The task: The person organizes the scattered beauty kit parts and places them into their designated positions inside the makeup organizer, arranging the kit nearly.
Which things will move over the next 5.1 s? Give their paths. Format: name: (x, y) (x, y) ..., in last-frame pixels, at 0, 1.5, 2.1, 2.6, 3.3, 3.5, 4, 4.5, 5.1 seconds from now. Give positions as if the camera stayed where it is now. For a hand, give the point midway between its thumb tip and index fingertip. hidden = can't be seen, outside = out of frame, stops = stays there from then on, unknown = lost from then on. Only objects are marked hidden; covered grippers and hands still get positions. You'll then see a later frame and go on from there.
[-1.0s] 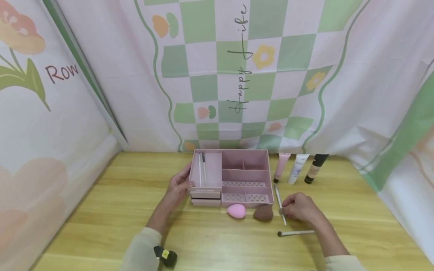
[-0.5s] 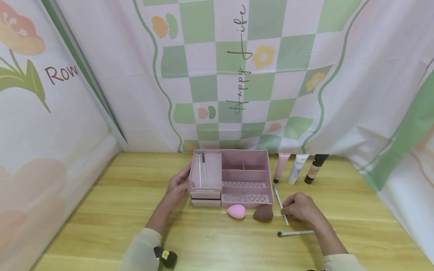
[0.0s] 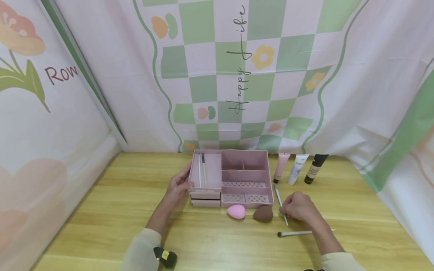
slim white makeup brush with gray tip: (281, 205) (282, 198) (278, 191) (271, 185) (261, 178) (257, 178) (250, 173) (240, 171) (229, 168)
right hand: (291, 211) (294, 204) (288, 197) (282, 191) (270, 186) (267, 184) (260, 179) (250, 177) (239, 174)

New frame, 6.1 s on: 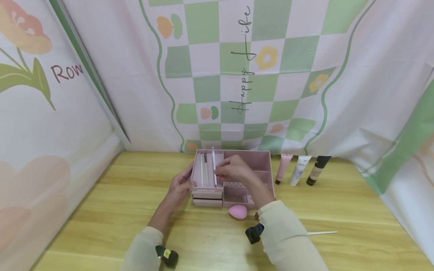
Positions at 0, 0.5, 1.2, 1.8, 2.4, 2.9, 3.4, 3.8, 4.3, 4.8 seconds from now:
right hand: (224, 171) (222, 173) (222, 175) (222, 175) (225, 171) (241, 169) (260, 175) (281, 194) (310, 222) (316, 235)

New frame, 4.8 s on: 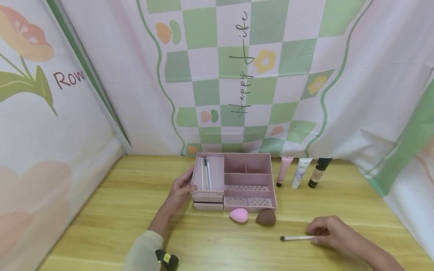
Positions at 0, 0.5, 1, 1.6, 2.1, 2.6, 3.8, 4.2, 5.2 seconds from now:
white makeup brush with brown bristles: (309, 238) (308, 237) (308, 236) (305, 228) (300, 219) (292, 210) (261, 183) (254, 176) (246, 179)
right hand: (319, 238) (317, 240) (317, 239) (314, 230) (310, 222) (303, 214) (272, 186) (265, 179) (256, 180)

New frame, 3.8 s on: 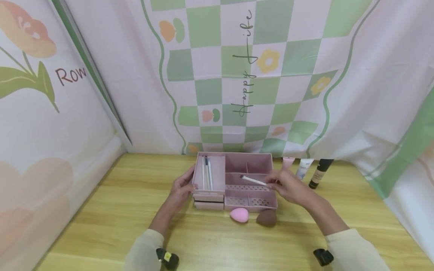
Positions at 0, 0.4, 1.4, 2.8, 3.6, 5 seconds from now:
white makeup brush with brown bristles: (264, 184) (257, 177) (248, 179) (246, 188) (243, 189) (243, 189)
right hand: (274, 186) (267, 179) (257, 180) (256, 188) (257, 194) (252, 217)

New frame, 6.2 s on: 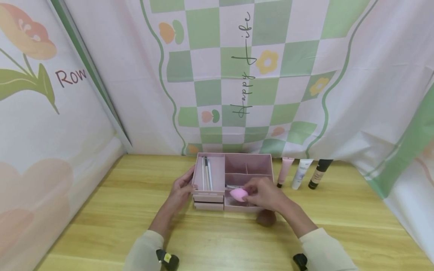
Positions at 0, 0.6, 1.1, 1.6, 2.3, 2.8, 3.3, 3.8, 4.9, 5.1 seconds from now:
brown makeup sponge: (267, 218) (267, 218) (267, 218) (267, 218) (267, 218) (266, 218) (267, 217) (264, 206) (259, 200) (258, 201)
right hand: (252, 196) (250, 201) (250, 201) (257, 201) (276, 214) (279, 219) (279, 220) (277, 208) (271, 203) (271, 204)

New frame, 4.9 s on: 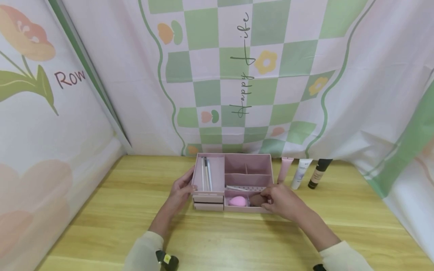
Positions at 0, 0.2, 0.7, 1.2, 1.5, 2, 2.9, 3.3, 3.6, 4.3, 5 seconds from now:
black and beige foundation tube: (319, 174) (319, 174) (319, 174) (319, 174) (319, 174) (319, 174) (318, 174) (318, 173) (318, 173) (323, 162) (326, 145)
right hand: (270, 203) (271, 204) (273, 202) (303, 190) (323, 179) (342, 164) (326, 165) (325, 165) (327, 165) (336, 153) (342, 132)

